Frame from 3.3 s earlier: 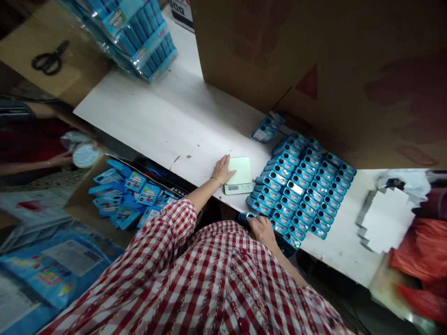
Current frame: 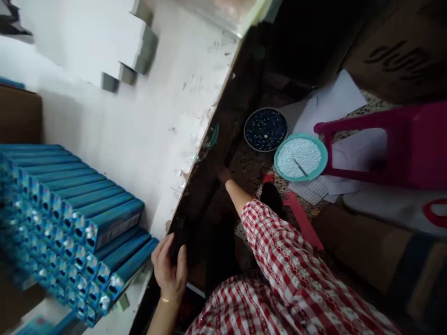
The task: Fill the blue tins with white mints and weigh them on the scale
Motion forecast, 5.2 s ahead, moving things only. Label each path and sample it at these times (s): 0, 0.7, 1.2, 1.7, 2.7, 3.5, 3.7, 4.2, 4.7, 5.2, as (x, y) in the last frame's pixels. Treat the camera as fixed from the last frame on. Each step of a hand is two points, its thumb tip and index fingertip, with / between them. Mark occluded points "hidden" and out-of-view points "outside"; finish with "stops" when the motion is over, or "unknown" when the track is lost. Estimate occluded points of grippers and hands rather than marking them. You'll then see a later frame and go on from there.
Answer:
teal basin of white mints: (300, 157) (300, 157) (307, 174) (20, 211) outside stops
left hand: (183, 245)/(174, 231) (190, 217)/(171, 207) (179, 239)/(173, 215) outside outside outside outside outside outside outside

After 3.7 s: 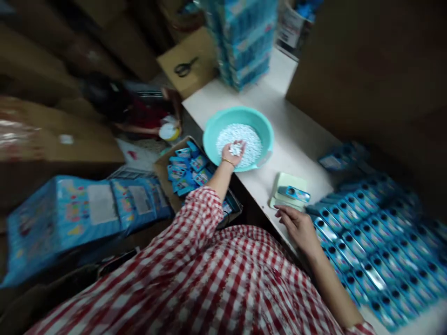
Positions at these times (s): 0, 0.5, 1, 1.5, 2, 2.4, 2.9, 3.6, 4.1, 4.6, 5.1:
handful of white mints: (235, 149) (235, 156) (250, 181) (262, 188) (249, 194) (247, 203) (249, 215) (251, 210) (255, 210) (253, 212) (251, 218)
left hand: (232, 144)/(237, 141) (234, 148)/(236, 147) (252, 171)/(254, 171) (262, 180)/(264, 180) (251, 187)/(252, 189) (251, 198)/(253, 199) (256, 210)/(260, 212) (254, 205)/(260, 207) (257, 205)/(263, 206) (256, 208)/(263, 209) (258, 212)/(264, 214)
right hand: (282, 214)/(273, 209) (235, 163)/(234, 153) (254, 182)/(250, 177) (290, 194)/(286, 189) (272, 215)/(267, 210) (255, 221)/(250, 214) (256, 222)/(252, 220) (297, 208)/(292, 206) (294, 199)/(289, 192) (263, 225)/(260, 215) (258, 223)/(255, 219)

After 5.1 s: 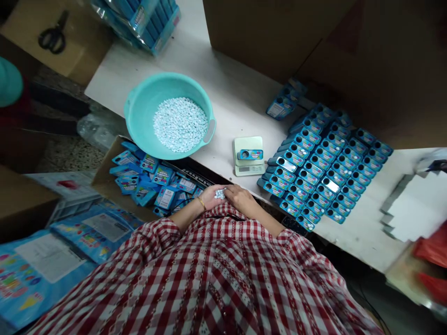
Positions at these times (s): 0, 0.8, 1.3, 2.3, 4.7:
handful of white mints: (219, 195) (224, 171) (218, 193) (214, 169) hidden
left hand: (224, 186)/(229, 185) (225, 164)/(232, 160) (221, 184)/(228, 182) (216, 162)/(222, 157) (136, 334)/(132, 334)
right hand: (227, 196)/(224, 193) (246, 163)/(242, 157) (226, 194)/(222, 191) (254, 151)/(250, 151) (242, 197)/(234, 186)

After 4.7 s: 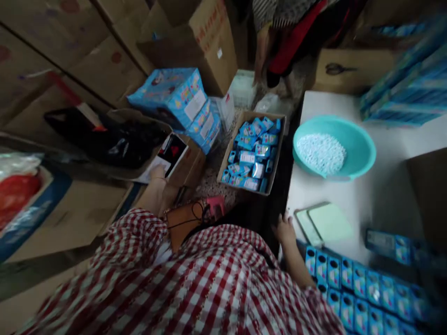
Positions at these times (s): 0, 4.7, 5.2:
red plastic stool with brown cushion: (193, 220) hidden (173, 240)
right hand: (274, 226)/(279, 215) (222, 238)/(219, 240) (298, 249)/(293, 240)

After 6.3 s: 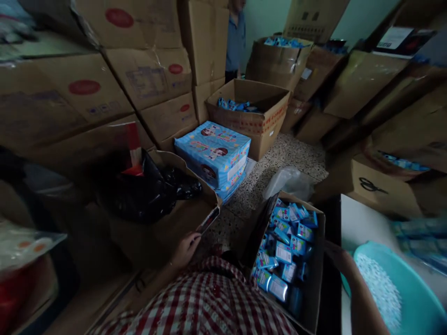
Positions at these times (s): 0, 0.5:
left hand: (199, 238)/(202, 237) (190, 209)/(192, 217)
right hand: (325, 248)/(321, 248) (246, 163)/(245, 157)

